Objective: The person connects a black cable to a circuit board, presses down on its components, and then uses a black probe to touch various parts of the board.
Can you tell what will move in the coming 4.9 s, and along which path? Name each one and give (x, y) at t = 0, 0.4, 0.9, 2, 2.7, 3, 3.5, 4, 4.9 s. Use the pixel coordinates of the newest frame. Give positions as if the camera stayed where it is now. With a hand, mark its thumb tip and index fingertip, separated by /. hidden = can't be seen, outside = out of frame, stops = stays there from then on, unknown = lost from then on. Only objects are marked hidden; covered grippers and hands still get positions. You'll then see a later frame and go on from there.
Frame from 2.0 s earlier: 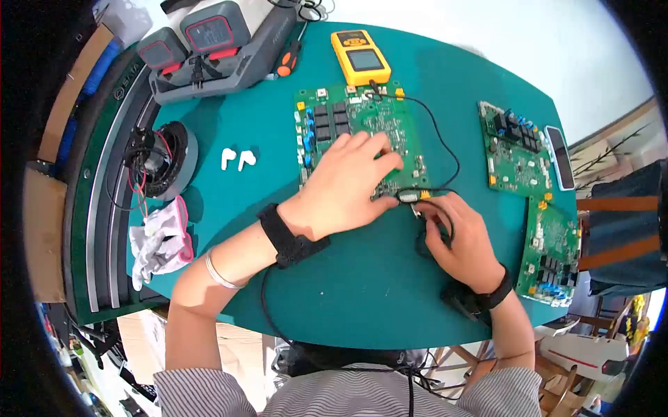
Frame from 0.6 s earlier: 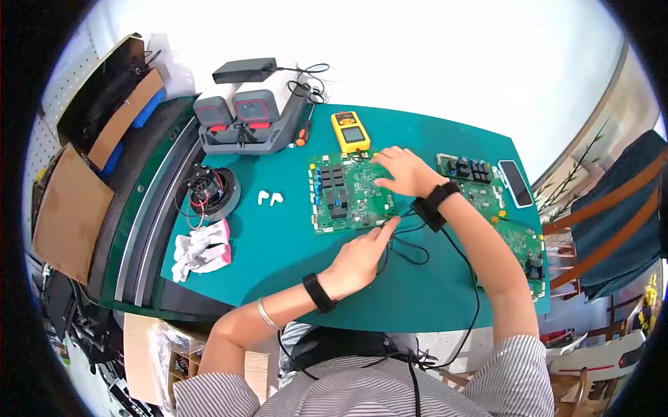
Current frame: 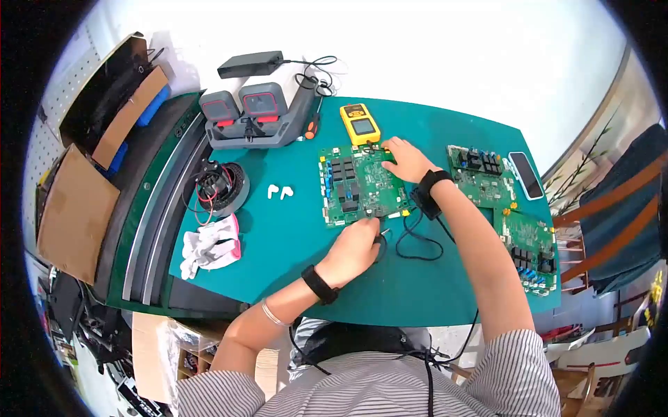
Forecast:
black probe cable: (407, 231) (402, 241) (398, 241) (400, 243) stops
left hand: (375, 244)/(373, 235) (378, 249)/(369, 248) (366, 252)/(356, 256) (371, 244)/(358, 246) (372, 250)/(362, 250) (369, 243)/(365, 250) (375, 247)/(368, 250) (380, 245)/(372, 247) (383, 246)/(374, 245)
right hand: (384, 164)/(384, 146) (391, 168)/(395, 161) (394, 167)/(400, 162) (394, 167)/(401, 163) (394, 166)/(400, 162) (394, 166)/(400, 162) (394, 165)/(401, 162) (394, 165)/(400, 161) (389, 181)/(394, 165)

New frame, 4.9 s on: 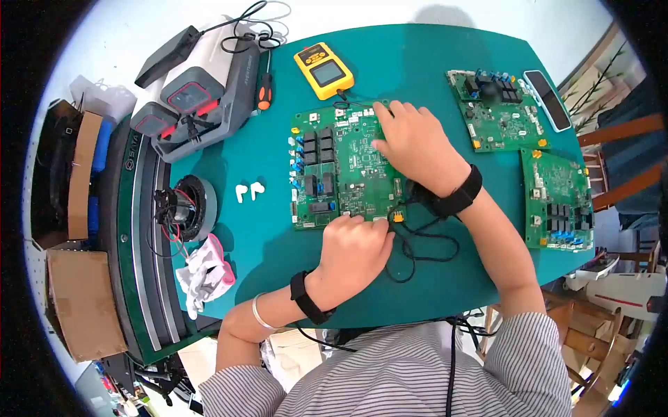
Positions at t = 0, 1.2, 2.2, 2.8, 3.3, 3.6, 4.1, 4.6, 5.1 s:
black probe cable: (413, 231) (410, 236) (408, 239) (411, 250) (398, 244) (404, 245) (409, 247) stops
right hand: (380, 141)/(381, 118) (359, 145)/(353, 111) (359, 138)/(354, 103) (370, 163)/(363, 124) (384, 159)/(385, 124) (381, 160)/(383, 126) (383, 168)/(380, 128) (386, 167)/(378, 129) (387, 167)/(384, 126)

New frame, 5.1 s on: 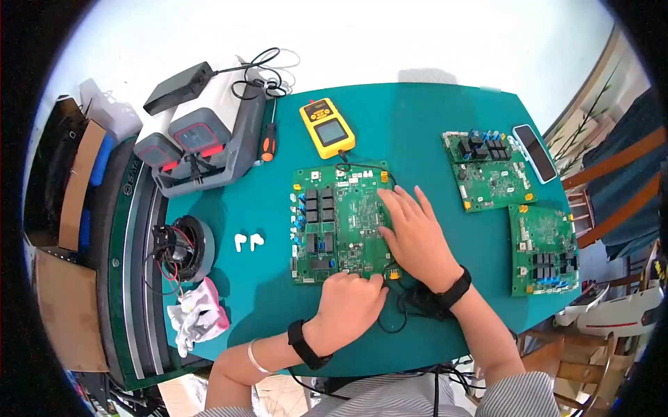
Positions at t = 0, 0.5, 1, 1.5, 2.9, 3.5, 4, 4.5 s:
right hand: (384, 228)/(384, 190) (389, 227)/(385, 191) (395, 222)/(390, 195) (397, 223)/(393, 195) (391, 226)/(391, 197) stops

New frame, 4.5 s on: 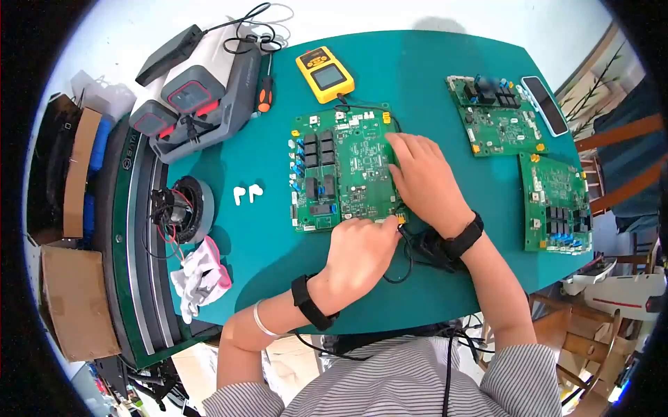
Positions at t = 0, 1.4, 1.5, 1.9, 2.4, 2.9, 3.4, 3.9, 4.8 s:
left hand: (395, 236)/(385, 236) (393, 234)/(382, 236) (393, 235)/(383, 237) (395, 235)/(385, 235) (396, 234)/(385, 234) (393, 235)/(383, 237) (388, 233)/(376, 240) (384, 230)/(372, 236) (381, 231)/(370, 238)

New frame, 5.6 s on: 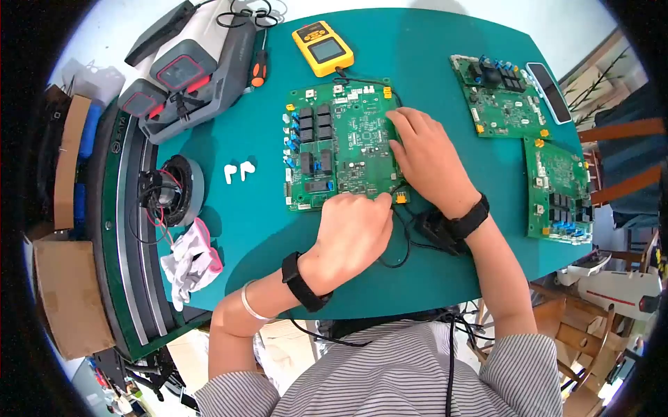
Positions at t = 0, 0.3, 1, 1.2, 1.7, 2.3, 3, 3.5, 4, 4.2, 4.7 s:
black probe cable: (407, 229) (407, 230) (406, 229) (409, 230) (413, 231) (408, 230) (409, 230) (405, 229) (399, 187) (376, 142) (377, 131)
left hand: (386, 212)/(376, 217) (385, 211)/(374, 216) (376, 212)/(366, 218) (379, 211)/(368, 218) (389, 211)/(376, 219) (383, 209)/(369, 217) (376, 212)/(365, 218) (388, 201)/(385, 198) (379, 178)/(381, 170) (379, 177)/(379, 164) (364, 165)/(378, 155)

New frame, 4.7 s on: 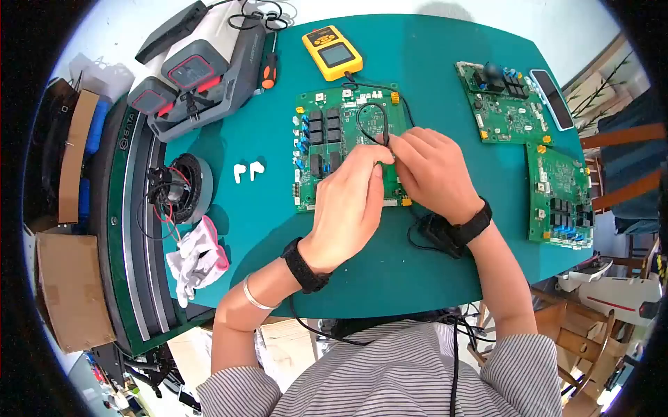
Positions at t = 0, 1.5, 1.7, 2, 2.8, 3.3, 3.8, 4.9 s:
black probe cable: (385, 136) (411, 213) (428, 156) (440, 141) (475, 193) (465, 195) (447, 226) (432, 189)
left hand: (373, 167)/(386, 158) (388, 191)/(403, 165) (393, 200)/(410, 188) (413, 246)/(429, 239) (440, 156)/(439, 154) (438, 111)/(443, 97) (412, 203)/(426, 167) (380, 201)/(414, 175)
right hand: (397, 158)/(390, 144) (397, 155)/(386, 136) (446, 119)/(441, 106) (476, 104)/(469, 88) (516, 127)/(518, 153) (496, 145)/(489, 152) (467, 207)/(485, 215) (452, 207)/(461, 204)

